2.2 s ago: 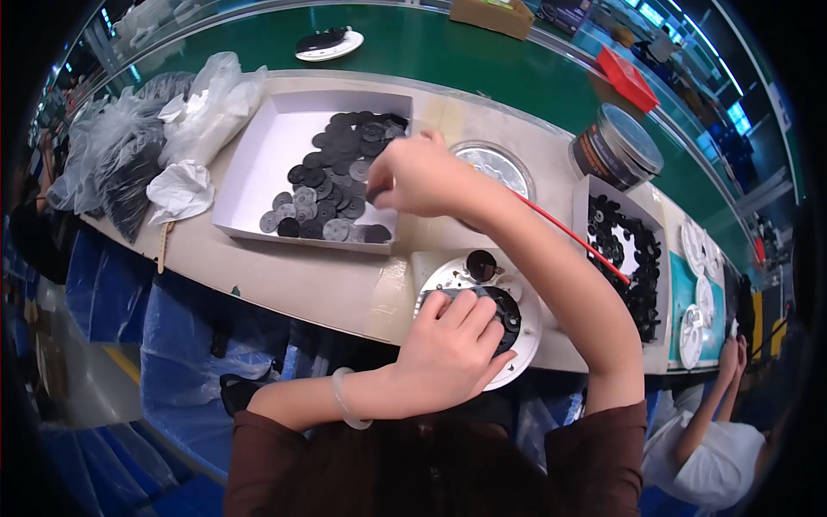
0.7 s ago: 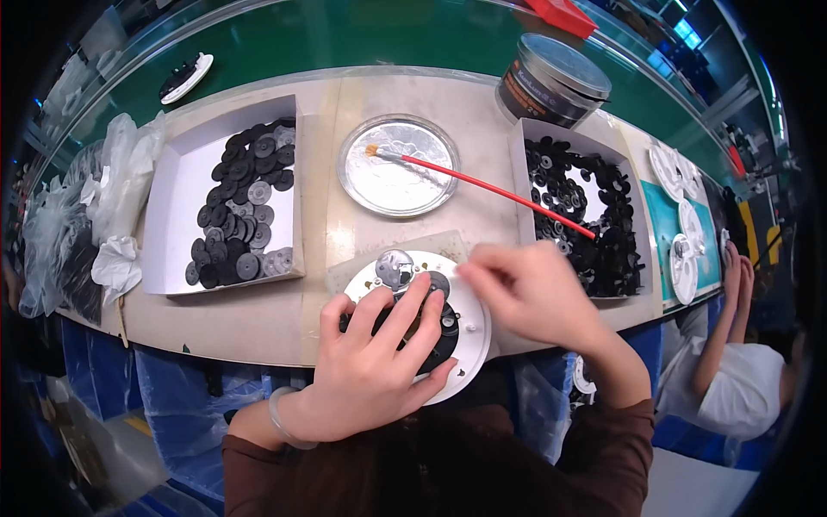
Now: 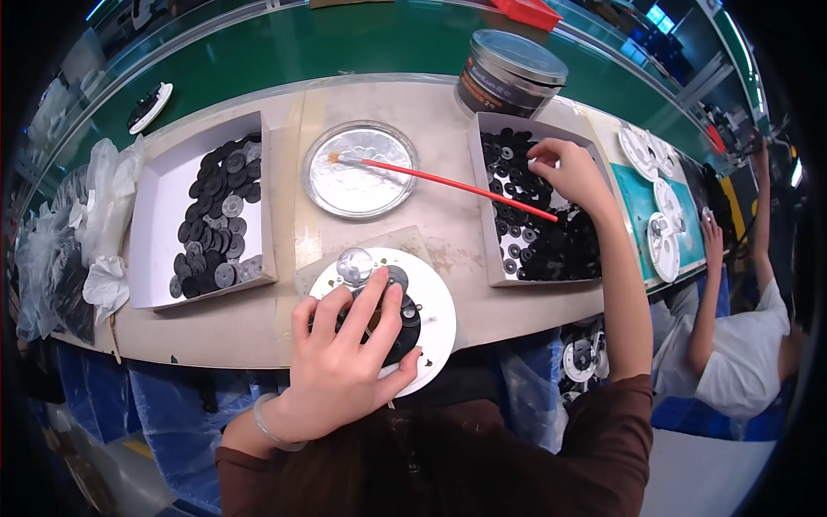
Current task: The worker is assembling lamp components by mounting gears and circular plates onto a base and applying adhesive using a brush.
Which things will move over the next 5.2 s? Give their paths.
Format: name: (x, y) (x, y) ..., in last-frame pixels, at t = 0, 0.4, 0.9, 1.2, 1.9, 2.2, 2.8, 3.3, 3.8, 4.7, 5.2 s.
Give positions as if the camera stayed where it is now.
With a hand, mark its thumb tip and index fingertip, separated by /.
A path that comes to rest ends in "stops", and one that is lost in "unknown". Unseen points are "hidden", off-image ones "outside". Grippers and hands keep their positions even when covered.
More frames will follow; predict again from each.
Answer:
medium black gear: hidden (534, 176) (492, 219) (438, 274) (413, 314) (449, 271) hidden hidden hidden hidden hidden
medium black gear: hidden hidden hidden hidden hidden hidden hidden (551, 201) (558, 207) (418, 306) (416, 308)
right hand: (538, 169)/(536, 157) (535, 182)/(538, 173) (513, 254)/(506, 245) (447, 277)/(434, 264) (421, 313)/(434, 317) (460, 271)/(469, 269) (572, 186)/(572, 184) (557, 206)/(555, 194) (557, 207)/(554, 200) (420, 292)/(418, 297) (416, 299)/(417, 302)

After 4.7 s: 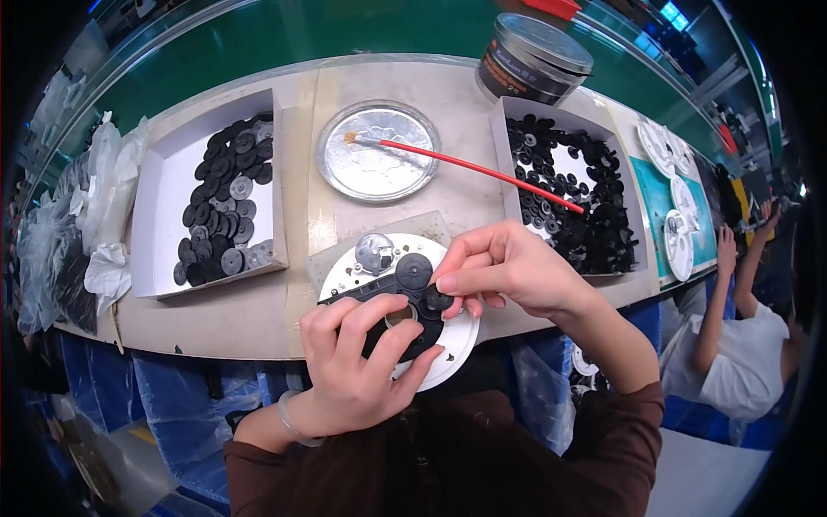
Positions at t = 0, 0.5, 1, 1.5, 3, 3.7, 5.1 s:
red-handled brush: (465, 164) (465, 164) (465, 164) (465, 164) (465, 164) (465, 164) (468, 70)
small black gear: hidden hidden hidden hidden (517, 159) (430, 287) hidden
left hand: (421, 346)/(413, 330) (423, 345)/(411, 328) (423, 345)/(409, 328) (421, 345)/(409, 328) (414, 348)/(430, 307) stops
right hand: (442, 282)/(439, 287) (438, 289)/(438, 292) (437, 293)/(438, 294) (436, 288)/(436, 291) (518, 164)/(517, 161) (436, 285)/(454, 291) (437, 78)/(432, 69)

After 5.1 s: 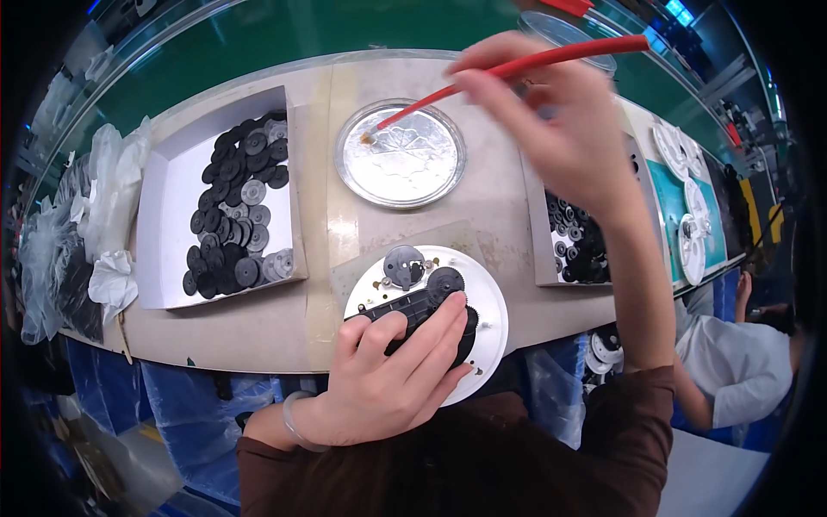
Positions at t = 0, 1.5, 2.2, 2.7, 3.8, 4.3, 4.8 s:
red-handled brush: (498, 71) (529, 119) (568, 126) (526, 89) (613, 366) (611, 332) (624, 334)
left hand: (452, 361)/(453, 321) (452, 362)/(452, 323) (446, 359)/(446, 324) (446, 360)/(449, 323) (445, 362)/(440, 333) stops
right hand: (475, 82)/(467, 71) (574, 99)/(553, 105) (510, 120)/(498, 116) (483, 96)/(473, 101) (600, 377)/(608, 366) (605, 338)/(610, 327) (635, 337)/(624, 325)

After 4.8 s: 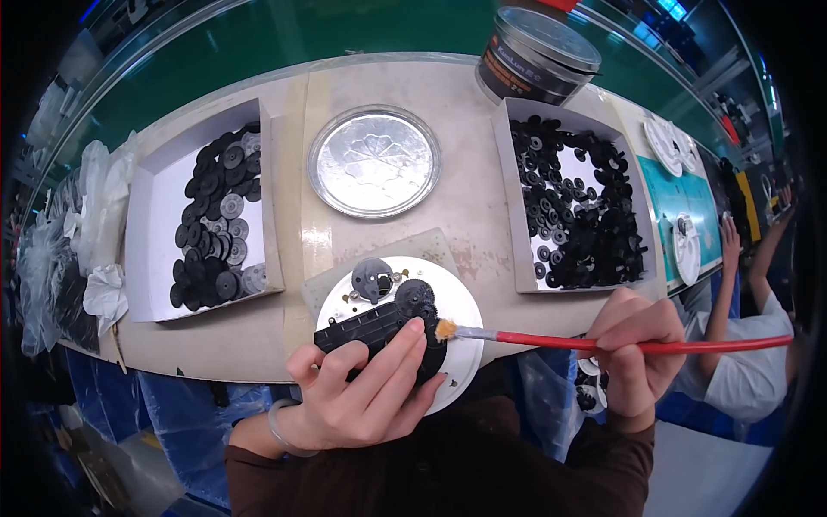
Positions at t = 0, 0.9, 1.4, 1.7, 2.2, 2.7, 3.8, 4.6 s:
white round lamp base with black mechanism: (401, 336) (400, 336) (399, 332) (404, 325) (406, 303) (306, 52) (229, 53) (229, 53)
white round lamp base with black mechanism: hidden hidden hidden hidden hidden hidden (592, 341) (562, 290)
red-handled brush: (607, 346) (595, 319) (614, 307) (513, 193) (485, 209) stops
beige square jig with round hole: (384, 290) (384, 290) (384, 290) (384, 290) (384, 290) (384, 290) (382, 312) hidden
left hand: (419, 375)/(411, 346) (422, 372)/(409, 347) (422, 371)/(411, 345) (424, 374)/(410, 347) (396, 351)/(373, 314) (304, 52)/(299, 45) (343, 296)/(352, 294) (476, 332)/(463, 285)
right hand: (615, 352)/(606, 337) (612, 307)/(612, 310) (641, 331)/(630, 308) (595, 217)/(577, 201) (645, 241)/(639, 219) (689, 319)/(683, 313) (596, 352)/(596, 353) (598, 320)/(594, 282)

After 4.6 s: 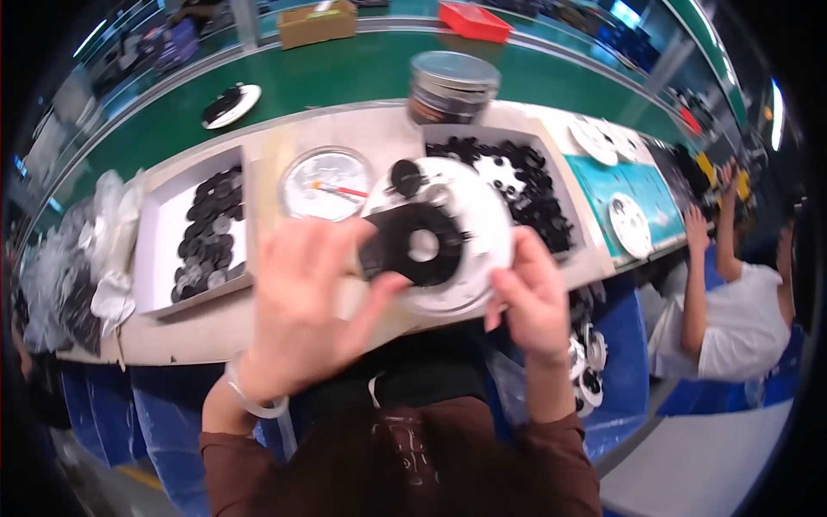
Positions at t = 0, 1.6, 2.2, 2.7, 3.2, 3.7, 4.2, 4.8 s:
white round lamp base with black mechanism: (437, 237) (345, 309) stops
large black gear: hidden (220, 223) (211, 219) (352, 267) stops
left hand: (379, 277)/(355, 234) (389, 334)/(361, 322) (391, 335)/(363, 321) (379, 333)/(347, 288) (375, 332)/(354, 285) (376, 335)/(354, 286) (371, 335)/(351, 286) (365, 335)/(345, 285)
right hand: (495, 270)/(490, 243) (244, 219)/(229, 214) (228, 219)/(239, 211) (367, 268)/(387, 285) (366, 264)/(377, 268) (377, 255)/(389, 260) (525, 166)/(518, 149) (510, 162)/(511, 157)

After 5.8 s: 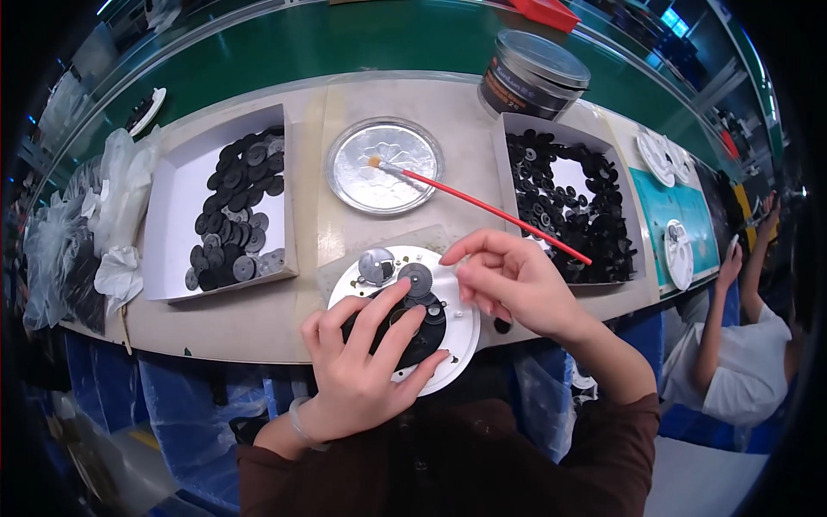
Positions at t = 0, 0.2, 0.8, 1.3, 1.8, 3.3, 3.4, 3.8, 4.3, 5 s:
medium black gear: (503, 323) (492, 328) (499, 313) (502, 302) (440, 302) (436, 308) stops
small black gear: hidden hidden hidden hidden hidden hidden hidden (544, 212) (461, 242) (421, 295)
right hand: (463, 268)/(446, 259) (472, 241)/(462, 231) (495, 327)/(503, 312) (508, 313)/(520, 308) (449, 289)/(454, 316) (545, 218)/(550, 206) (546, 220)/(551, 208) (547, 222)/(554, 213) (475, 245)/(471, 248) (430, 295)/(452, 297)

